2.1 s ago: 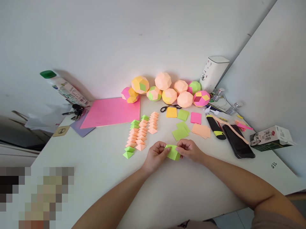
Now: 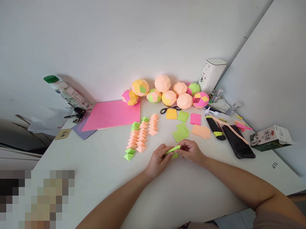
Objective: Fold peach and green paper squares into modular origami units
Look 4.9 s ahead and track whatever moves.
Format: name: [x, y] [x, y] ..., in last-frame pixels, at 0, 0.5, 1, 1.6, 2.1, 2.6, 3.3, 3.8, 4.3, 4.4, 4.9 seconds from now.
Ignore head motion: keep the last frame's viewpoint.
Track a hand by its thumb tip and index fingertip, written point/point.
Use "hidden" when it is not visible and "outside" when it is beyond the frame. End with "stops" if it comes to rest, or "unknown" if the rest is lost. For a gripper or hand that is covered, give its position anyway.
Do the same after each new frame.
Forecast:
left hand: [172, 153]/[177, 148] [173, 154]/[178, 150] [173, 154]/[178, 151] [172, 154]/[178, 153] [173, 153]/[176, 155] [172, 151]/[172, 154] [171, 150]/[172, 150] [170, 150]/[170, 154] [169, 149]/[171, 153] [170, 150]/[171, 153] [169, 151]/[167, 153]

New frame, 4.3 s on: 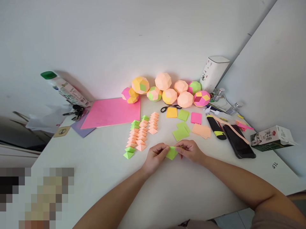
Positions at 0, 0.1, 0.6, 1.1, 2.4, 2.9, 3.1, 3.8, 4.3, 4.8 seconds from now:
left hand: [169, 148]/[171, 152] [171, 149]/[171, 152] [169, 150]/[168, 152] [173, 153]/[171, 156] [171, 150]/[168, 153] [167, 146]/[167, 153] [170, 149]/[169, 154] [175, 155]/[170, 155] [175, 157]/[170, 151] [172, 152]/[175, 146]
right hand: [176, 149]/[175, 151] [175, 151]/[174, 152] [176, 150]/[177, 152] [176, 153]/[176, 154] [178, 148]/[179, 151] [176, 150]/[176, 152] [176, 149]/[176, 152] [175, 151]/[177, 152] [174, 152]/[177, 153] [174, 153]/[179, 155]

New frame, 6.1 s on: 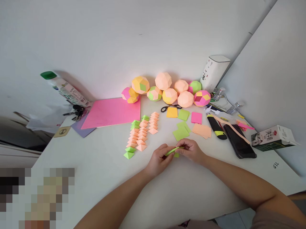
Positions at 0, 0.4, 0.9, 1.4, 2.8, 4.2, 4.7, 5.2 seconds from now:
left hand: [173, 153]/[179, 148] [173, 154]/[179, 149] [173, 151]/[174, 151] [174, 151]/[172, 148] [173, 150]/[170, 152] [173, 151]/[169, 154] [170, 149]/[167, 151] [165, 144]/[165, 148]

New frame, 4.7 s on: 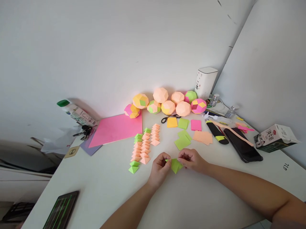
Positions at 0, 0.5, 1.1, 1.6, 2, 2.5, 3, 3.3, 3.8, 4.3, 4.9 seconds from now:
green origami paper: [175, 165] [177, 162] [174, 159] [172, 160] stops
left hand: [172, 159]/[170, 161] [167, 154]/[168, 159] [169, 155]/[168, 150] [170, 155]/[170, 150] [172, 157]/[170, 151] [176, 162]/[174, 156] [176, 161]/[176, 155] [175, 162]/[176, 156] [176, 162]/[175, 156] stops
right hand: [179, 160]/[181, 162] [180, 157]/[183, 159] [179, 158]/[180, 158] [178, 160]/[177, 158] [178, 159]/[176, 155] [178, 159]/[176, 158] [178, 159]/[175, 158] stops

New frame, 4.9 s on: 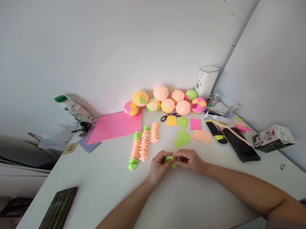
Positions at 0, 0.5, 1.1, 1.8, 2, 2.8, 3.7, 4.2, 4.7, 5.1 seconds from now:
left hand: [174, 159]/[172, 155] [174, 159]/[174, 156] [174, 159]/[175, 158] [174, 159]/[176, 158] [174, 159]/[175, 159] [175, 159]/[169, 161] [171, 156]/[171, 160] [170, 154]/[168, 158] [172, 157]/[172, 153] [174, 158]/[173, 153]
right hand: [175, 162]/[174, 159] [177, 159]/[174, 161] [177, 159]/[175, 158] [176, 159]/[176, 160] [176, 159]/[176, 161] [176, 159]/[179, 161] [178, 158]/[182, 161] [178, 157]/[181, 162] [178, 156]/[176, 154] [177, 157]/[175, 154]

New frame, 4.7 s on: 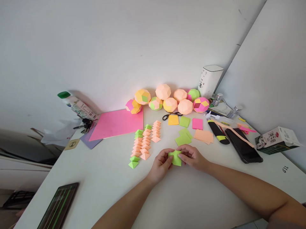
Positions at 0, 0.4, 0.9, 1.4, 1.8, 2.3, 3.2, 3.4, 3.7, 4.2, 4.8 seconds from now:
left hand: [174, 156]/[174, 152] [176, 157]/[175, 152] [176, 158]/[175, 152] [176, 158]/[174, 152] [176, 157]/[173, 154] [175, 158]/[177, 158] [177, 159]/[174, 164] [177, 158]/[169, 165] [171, 153]/[172, 160] stops
right hand: [179, 155]/[177, 153] [179, 156]/[177, 153] [179, 157]/[176, 154] [179, 157]/[176, 155] [180, 160]/[176, 157] [179, 158]/[178, 158] [179, 161]/[181, 164] [180, 159]/[182, 162] [183, 155]/[181, 157] [179, 163]/[176, 158] [180, 162]/[177, 158]

